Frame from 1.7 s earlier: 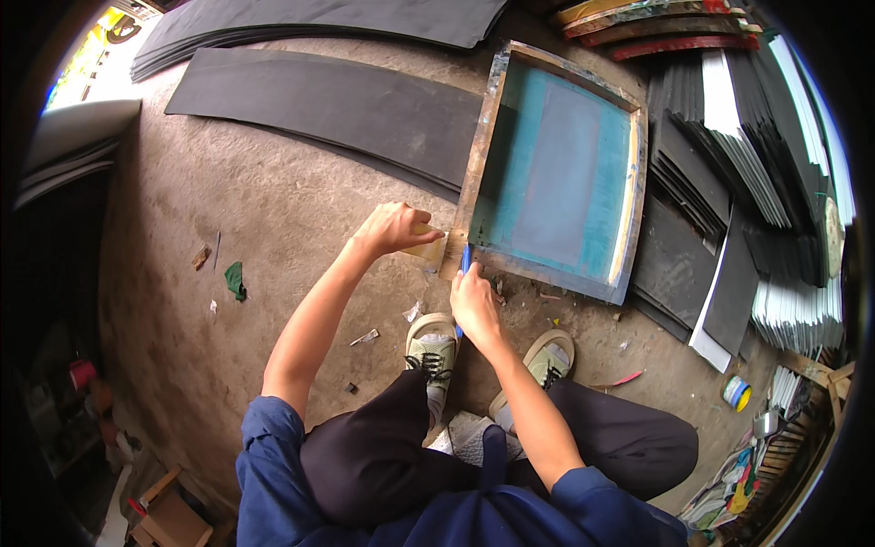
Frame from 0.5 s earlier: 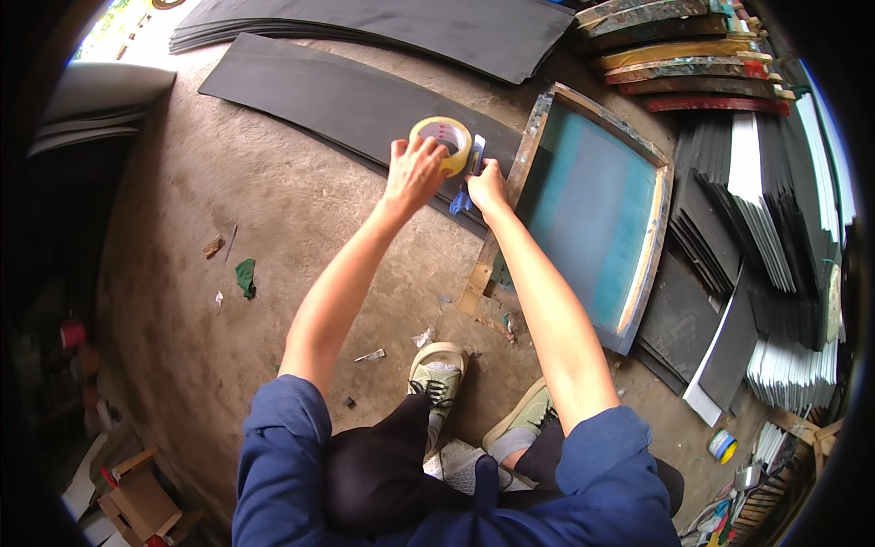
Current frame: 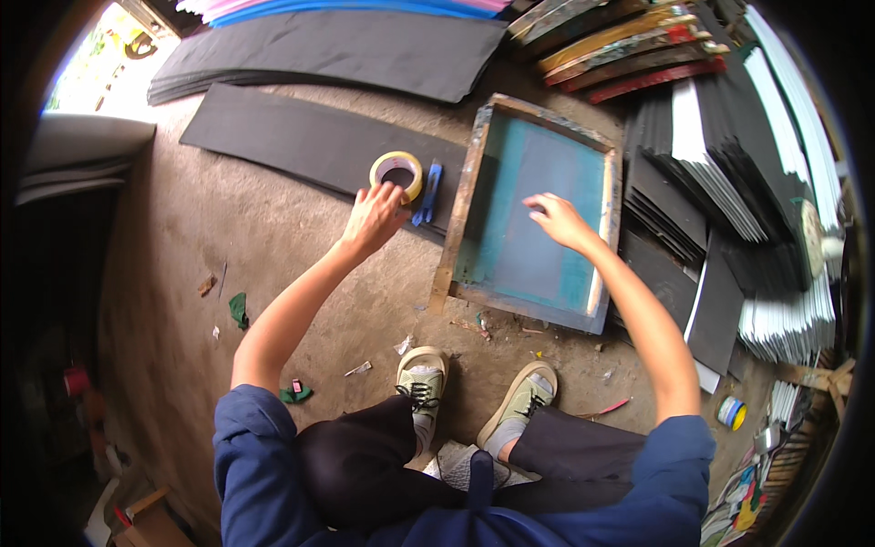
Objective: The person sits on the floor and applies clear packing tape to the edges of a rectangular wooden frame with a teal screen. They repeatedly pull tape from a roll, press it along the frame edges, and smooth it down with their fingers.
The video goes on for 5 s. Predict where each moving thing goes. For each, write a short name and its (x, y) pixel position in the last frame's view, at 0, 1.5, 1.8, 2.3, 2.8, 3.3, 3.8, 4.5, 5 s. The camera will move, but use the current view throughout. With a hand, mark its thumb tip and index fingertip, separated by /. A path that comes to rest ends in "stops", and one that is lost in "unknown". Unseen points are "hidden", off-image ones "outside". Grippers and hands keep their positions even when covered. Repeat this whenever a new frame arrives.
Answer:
left hand: (406, 216)/(406, 201) (451, 280)/(449, 272) (450, 284)/(449, 274) (458, 266)/(456, 255) (468, 241)/(468, 228) (454, 275)/(450, 270) (447, 272)/(446, 268) stops
right hand: (532, 215)/(526, 202) (580, 308)/(583, 305) (582, 315)/(587, 313) (611, 303)/(613, 298) (617, 284)/(621, 274) (597, 311)/(600, 309) (590, 310)/(593, 307) (586, 308)/(588, 305) (583, 310)/(585, 305)

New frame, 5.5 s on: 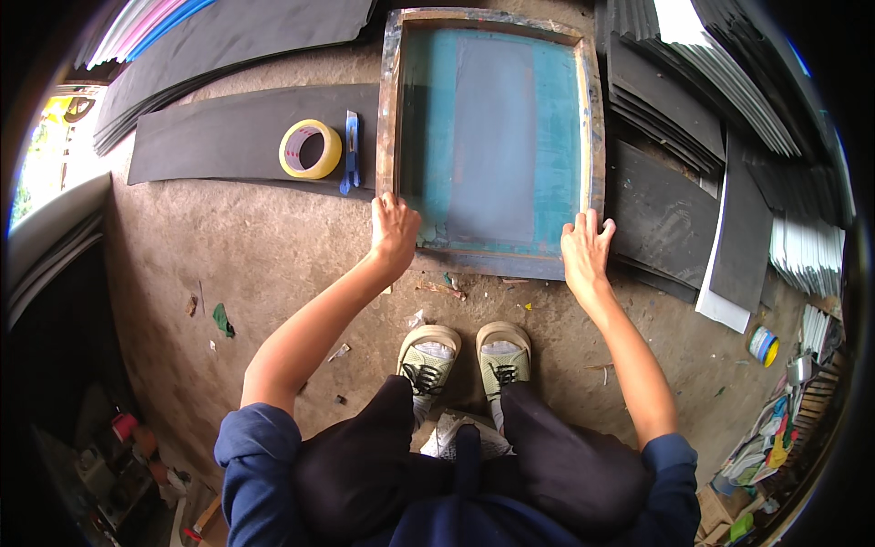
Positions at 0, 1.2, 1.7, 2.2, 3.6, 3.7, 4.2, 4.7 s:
left hand: (395, 234)/(398, 226) (523, 251)/(560, 261) (532, 247)/(562, 256) (558, 239)/(559, 224) (375, 229)/(378, 222) (379, 230)/(383, 223) stops
right hand: (574, 246)/(574, 232) (573, 211)/(593, 185) (572, 210)/(594, 184) (572, 209)/(591, 183) (547, 254)/(555, 214) (537, 252)/(546, 213) (433, 243)/(436, 203) (440, 245)/(445, 207)

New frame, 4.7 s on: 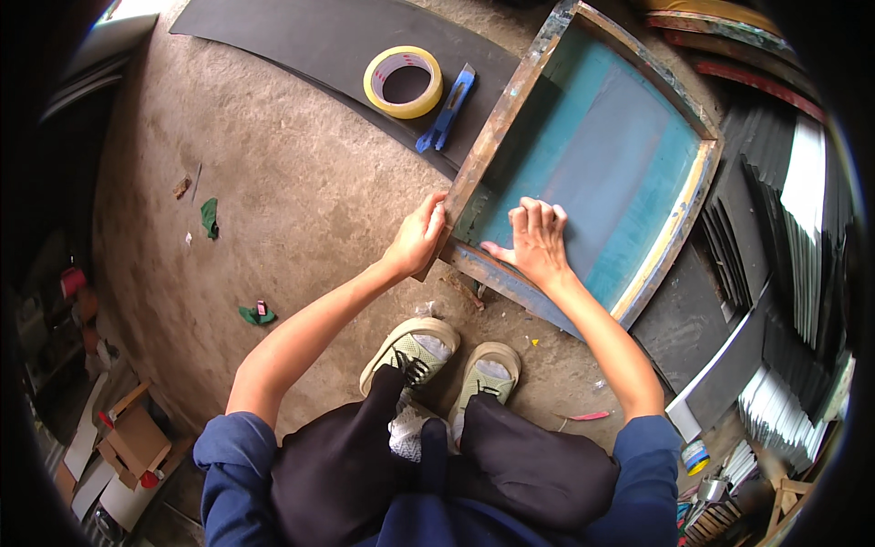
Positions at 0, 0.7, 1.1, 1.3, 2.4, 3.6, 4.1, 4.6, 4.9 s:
left hand: (443, 209)/(443, 194) (441, 206)/(442, 193) (442, 207)/(443, 194) (442, 207)/(443, 193) (477, 287)/(507, 255) (452, 261)/(472, 247) (493, 296)/(523, 260) (536, 272)/(560, 298) (573, 302)/(598, 323)
right hand: (486, 247)/(513, 214) (523, 290)/(534, 279) (490, 274)/(506, 266) (465, 260)/(480, 253) (494, 297)/(508, 263) (545, 317)/(554, 292) (544, 314)/(557, 290) (598, 322)/(634, 299) (588, 327)/(635, 304)

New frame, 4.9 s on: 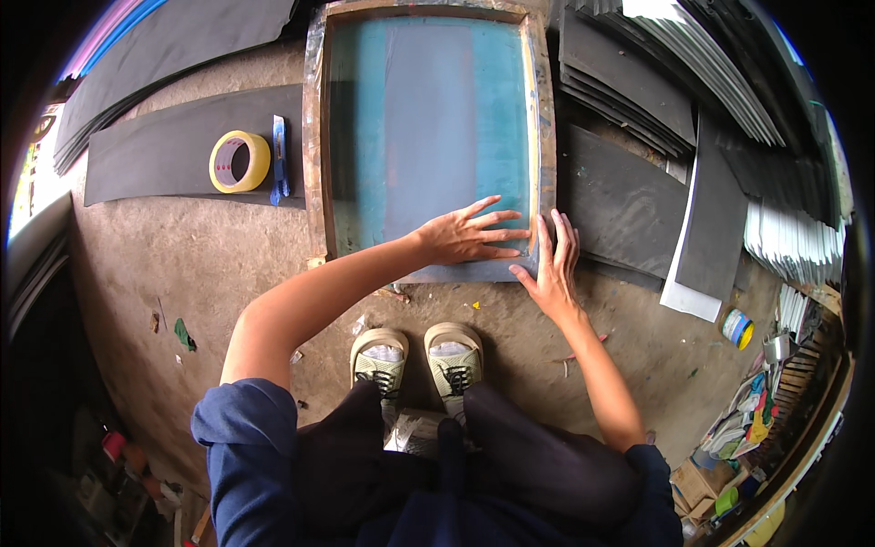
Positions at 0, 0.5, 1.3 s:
left hand: (486, 250)/(521, 255) (344, 275)/(359, 249) (275, 191)/(252, 167)
right hand: (511, 265)/(543, 216) (500, 270)/(485, 249) (407, 199)/(401, 171)

